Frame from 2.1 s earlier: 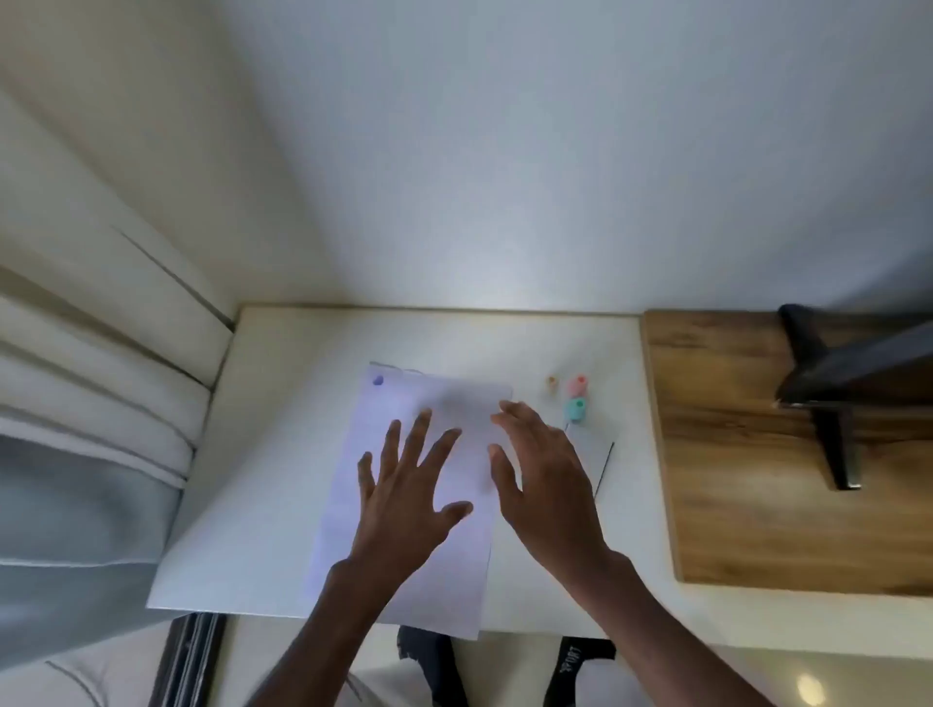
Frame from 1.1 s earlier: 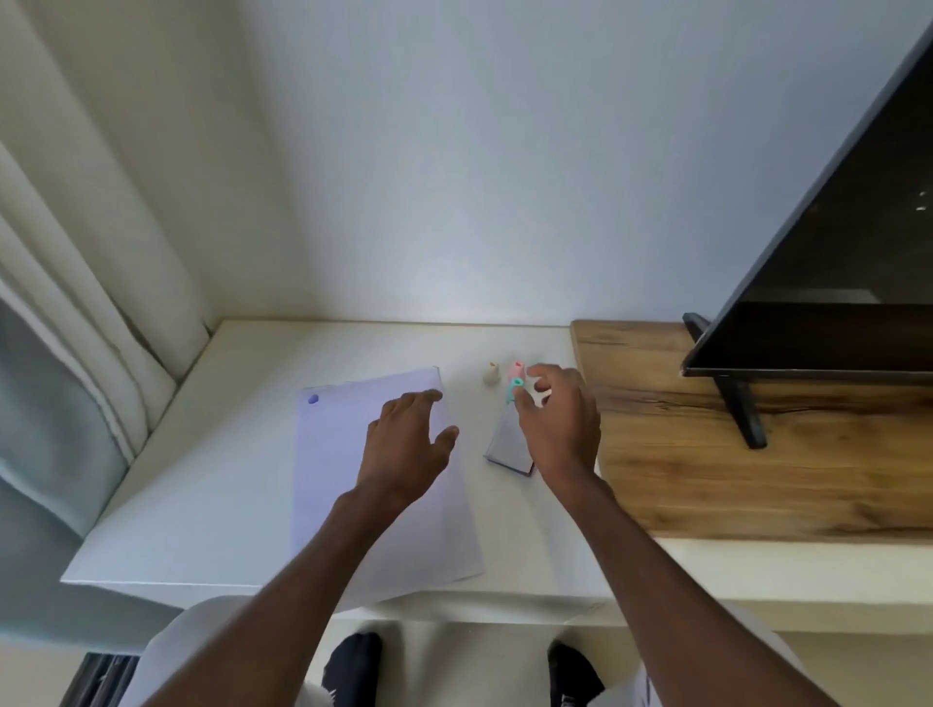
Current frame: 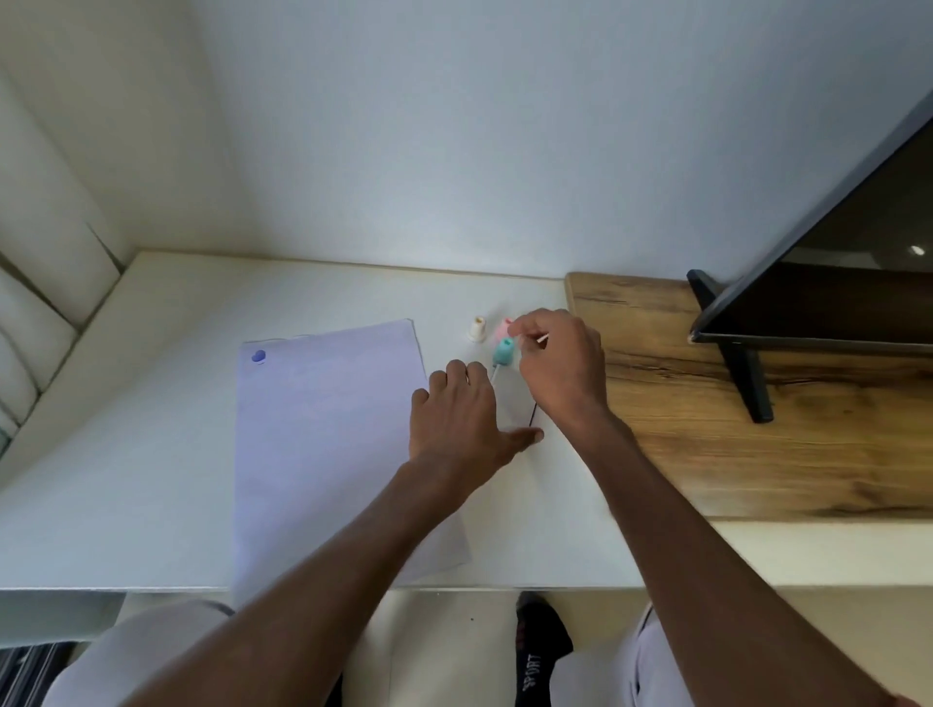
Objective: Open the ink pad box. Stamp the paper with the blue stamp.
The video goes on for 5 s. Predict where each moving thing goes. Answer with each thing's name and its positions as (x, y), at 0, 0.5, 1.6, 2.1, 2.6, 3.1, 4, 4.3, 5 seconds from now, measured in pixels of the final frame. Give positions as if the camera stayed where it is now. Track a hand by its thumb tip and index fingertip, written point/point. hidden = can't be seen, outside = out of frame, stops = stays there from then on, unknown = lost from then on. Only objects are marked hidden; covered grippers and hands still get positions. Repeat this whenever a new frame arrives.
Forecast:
purple ink pad: (512, 408) (533, 426) (528, 428) (532, 432) (537, 439) (534, 439) (532, 439) stops
clear ink pad lid: (512, 402) (533, 418) (544, 376) (544, 385) (532, 390) (535, 389) (533, 393) (533, 394) (520, 401)
left hand: (536, 429)/(481, 389) (518, 449)/(515, 387) (527, 367)/(527, 364) (511, 460)/(498, 400) (518, 466)/(502, 396) (514, 461)/(500, 407) (507, 461)/(498, 415) (506, 463)/(499, 417) (503, 423)/(478, 371)
right hand: (524, 345)/(517, 333) (549, 448)/(544, 382) (557, 371)/(546, 364) (568, 368)/(548, 348) (566, 380)/(551, 363) (567, 377)/(554, 353) (562, 387)/(550, 357) (564, 383)/(556, 355) (545, 346)/(550, 327)

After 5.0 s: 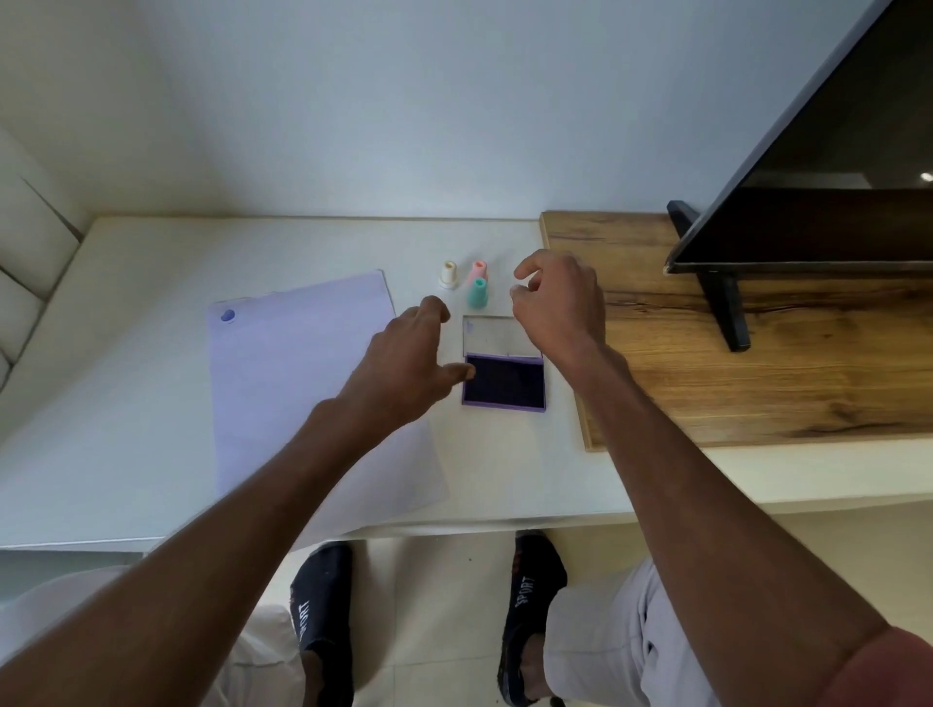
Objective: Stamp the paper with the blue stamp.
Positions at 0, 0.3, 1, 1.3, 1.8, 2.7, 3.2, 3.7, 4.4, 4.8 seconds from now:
white paper sheet: (315, 396) (315, 396) (315, 396) (315, 396) (315, 396) (315, 396) (315, 396) (315, 410) (381, 422) (381, 422)
blue stamp: (478, 293) (480, 282) (462, 266) (446, 268) (445, 277) (507, 359) (497, 372) (497, 371) (464, 297) (310, 309)
blue stamp cap: hidden hidden (448, 266) (435, 269) (440, 295) (449, 337) stops
left hand: (473, 364)/(448, 314) (439, 332)/(419, 301) (459, 275)/(442, 265) (455, 271)/(438, 273) (413, 243)/(412, 303) (447, 344)/(453, 321) (454, 361)/(449, 318) (375, 385)/(326, 319) (310, 379)/(292, 351) (255, 391)/(236, 340)
right hand: (516, 286)/(520, 265) (466, 279)/(489, 268) (471, 259)/(472, 266) (460, 267)/(450, 265) (455, 268)/(443, 268) (505, 359)/(510, 335) (490, 375)/(496, 347) (499, 372)/(499, 356) (459, 295)/(459, 296) (319, 307)/(304, 310)

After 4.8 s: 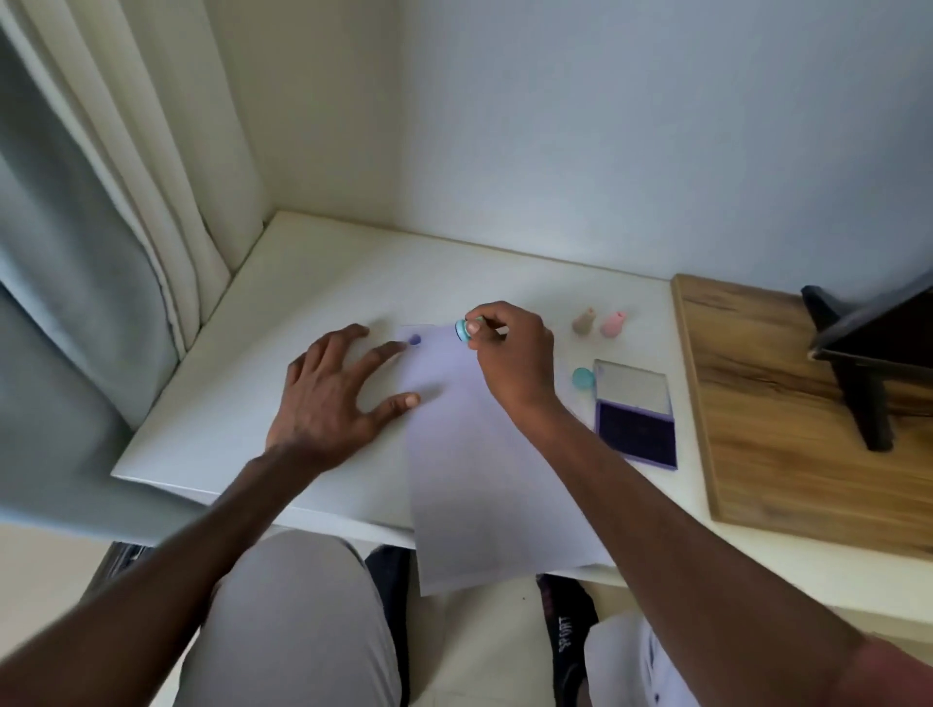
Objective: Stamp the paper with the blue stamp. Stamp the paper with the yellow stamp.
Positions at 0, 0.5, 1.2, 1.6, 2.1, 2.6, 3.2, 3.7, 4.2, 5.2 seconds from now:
blue stamp: (466, 329) (440, 310) (497, 323) (626, 352) (657, 355) (643, 351) (616, 315) (621, 317) (614, 337) (466, 293)
blue stamp cap: (583, 379) (583, 379) (583, 379) (583, 379) (583, 377) (600, 325) (602, 294) (615, 312) (606, 333) (460, 296)
left hand: (412, 395)/(397, 344) (412, 393)/(395, 344) (408, 390)/(391, 338) (466, 352)/(454, 335) (584, 391)/(595, 352) (607, 327)/(602, 312) (604, 301)/(604, 297) (616, 319)/(614, 312) (606, 343)/(605, 339) (421, 377)/(407, 322)
right hand: (478, 329)/(465, 329) (463, 328)/(444, 319) (512, 328)/(503, 317) (643, 369)/(638, 346) (670, 365)/(658, 338) (653, 353)/(644, 328) (631, 323)/(628, 307) (631, 323)/(629, 313) (627, 334)/(620, 328) (468, 289)/(472, 277)

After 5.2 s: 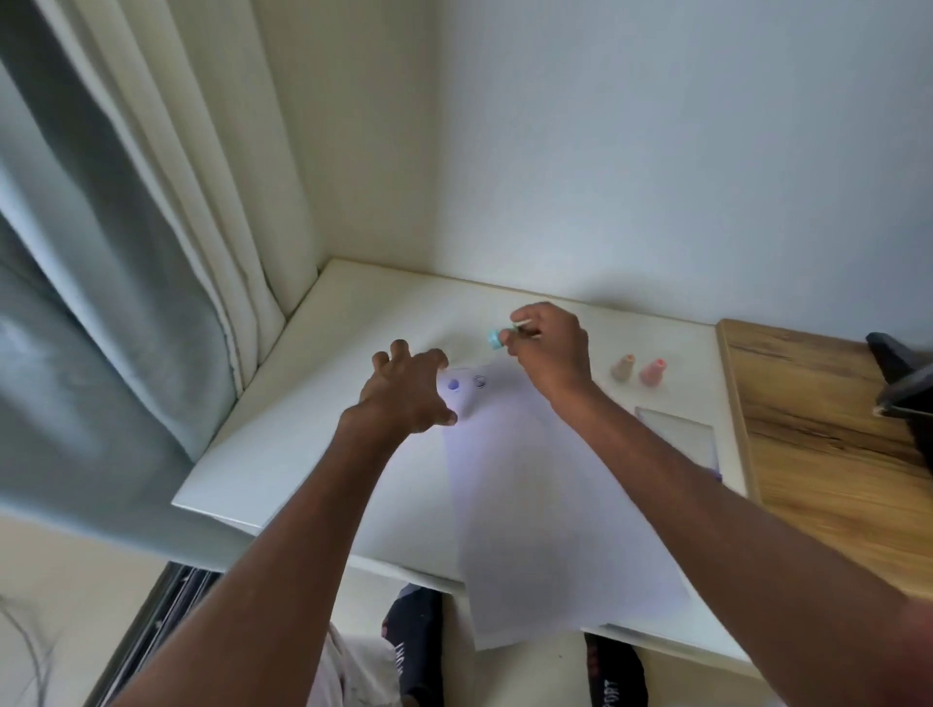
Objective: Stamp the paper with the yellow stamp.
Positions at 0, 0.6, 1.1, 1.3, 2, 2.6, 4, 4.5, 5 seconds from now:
blue stamp: (500, 338) (453, 329) stops
blue stamp cap: (494, 341) (452, 338) stops
pale yellow stamp: (622, 367) (622, 367) (622, 367) (621, 363) (636, 379) (627, 370) (666, 476) (667, 475) (694, 418)
left hand: (454, 420)/(442, 365) (446, 409)/(444, 345) (591, 439)/(612, 385) (577, 450)/(599, 387) (647, 380)/(640, 370) (602, 352)/(612, 374) (631, 474)/(629, 452) (630, 473)/(629, 452) (627, 407)/(612, 417)
right hand: (502, 335)/(506, 323) (507, 335)/(502, 320) (624, 372)/(636, 351) (620, 366)/(627, 355) (652, 377)/(652, 384) (645, 366)/(641, 372) (672, 476)/(680, 459) (670, 475)/(682, 460) (711, 428)/(702, 427)

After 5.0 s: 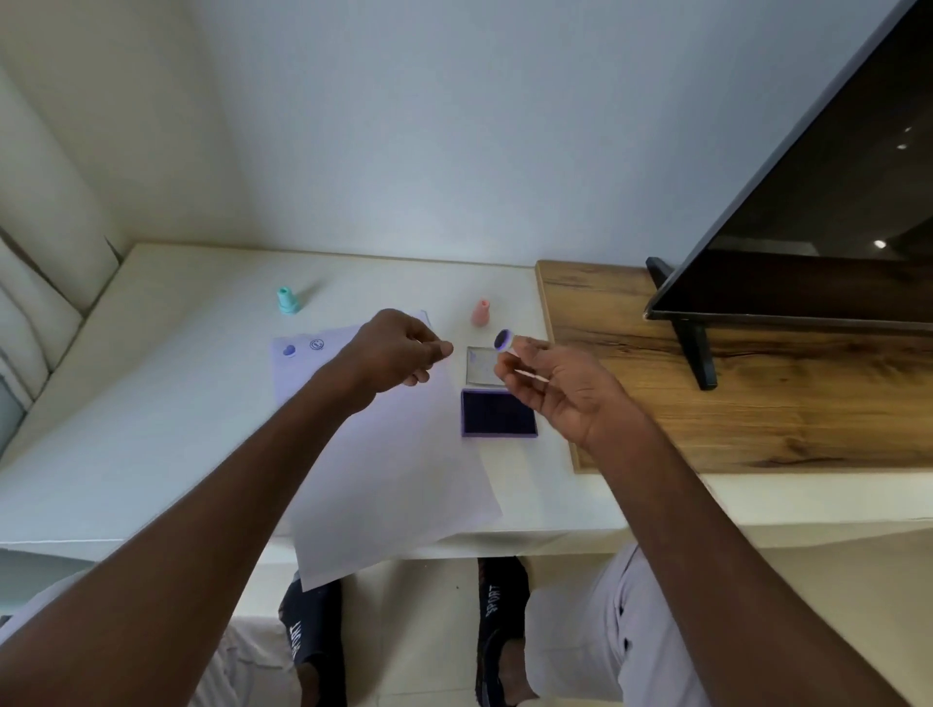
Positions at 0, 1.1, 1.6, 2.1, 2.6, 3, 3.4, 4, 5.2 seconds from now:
pale yellow stamp: (506, 343) (340, 293) (351, 310) (421, 322) (461, 313) (450, 322) (440, 327) (439, 331) (405, 325)
yellow stamp cap: hidden hidden hidden hidden (418, 334) (438, 330) (431, 332) (434, 333) (399, 326)
left hand: (445, 342)/(438, 354) (260, 381)/(272, 364) (258, 379)/(270, 363) (279, 316)/(289, 316) (422, 333)/(426, 326) (427, 328)/(434, 322) (422, 328)/(427, 326) (430, 324)/(432, 323) (391, 312)/(400, 322)
right hand: (514, 347)/(510, 348) (356, 302)/(343, 298) (364, 317)/(354, 312) (429, 320)/(425, 318) (472, 307)/(463, 302) (455, 314)/(452, 307) (445, 321)/(434, 309) (447, 325)/(441, 324) (421, 321)/(405, 312)

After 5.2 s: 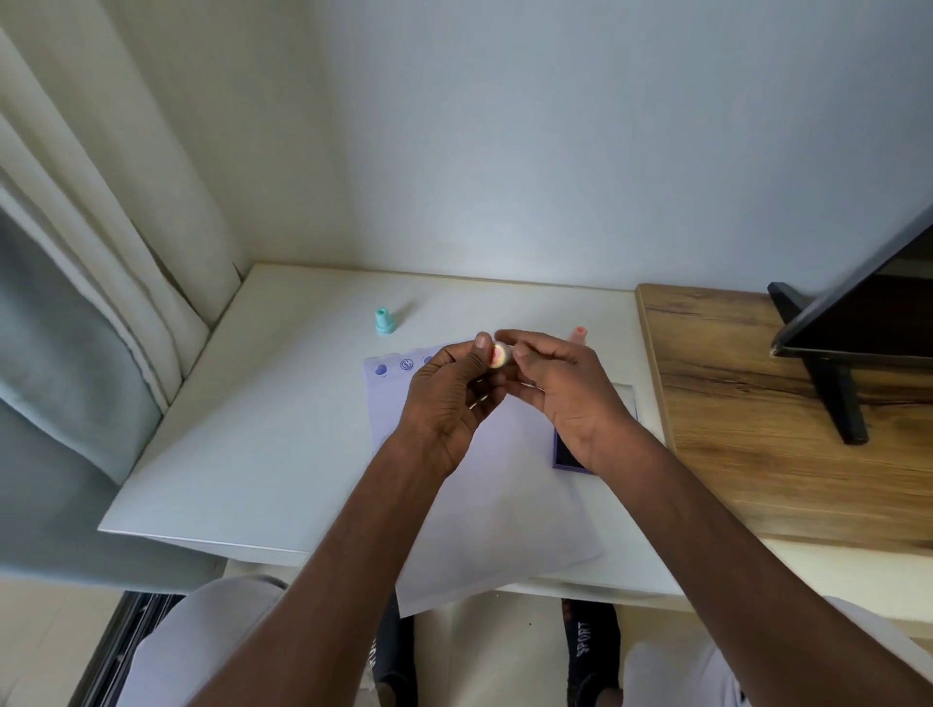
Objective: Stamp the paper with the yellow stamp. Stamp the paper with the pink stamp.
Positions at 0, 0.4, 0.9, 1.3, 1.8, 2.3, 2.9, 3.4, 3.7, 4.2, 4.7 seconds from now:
purple ink pad: (573, 452) (573, 452) (573, 452) (573, 452) (573, 452) (573, 452) (573, 452) (573, 452) (573, 452) (579, 454) (614, 454)
pale yellow stamp: (501, 354) (456, 335) (404, 317) stops
yellow stamp cap: (494, 354) (448, 336) (401, 324) stops
pink stamp: (577, 335) (577, 335) (577, 335) (577, 335) (577, 335) (578, 338) (563, 345) (541, 342) (542, 345) (560, 362) (589, 368)
pink stamp cap: hidden hidden hidden hidden hidden hidden (550, 345) (530, 343) (524, 344) hidden hidden
left hand: (489, 341)/(498, 351) (416, 331)/(415, 345) (427, 428)/(402, 363) (423, 420)/(400, 359) (551, 425)/(549, 372) (535, 439)/(546, 387) (554, 369)/(541, 341) (545, 349)/(537, 339) (524, 340)/(519, 347) (542, 470)/(528, 404) (576, 474)/(560, 410)
right hand: (518, 351)/(502, 341) (471, 333)/(471, 321) (413, 321)/(404, 305) (421, 314)/(418, 287) (597, 330)/(600, 314) (592, 340)/(571, 329) (577, 338)/(568, 335) (548, 337)/(541, 347) (554, 337)/(543, 340) (572, 353)/(564, 358) (603, 358)/(594, 359)

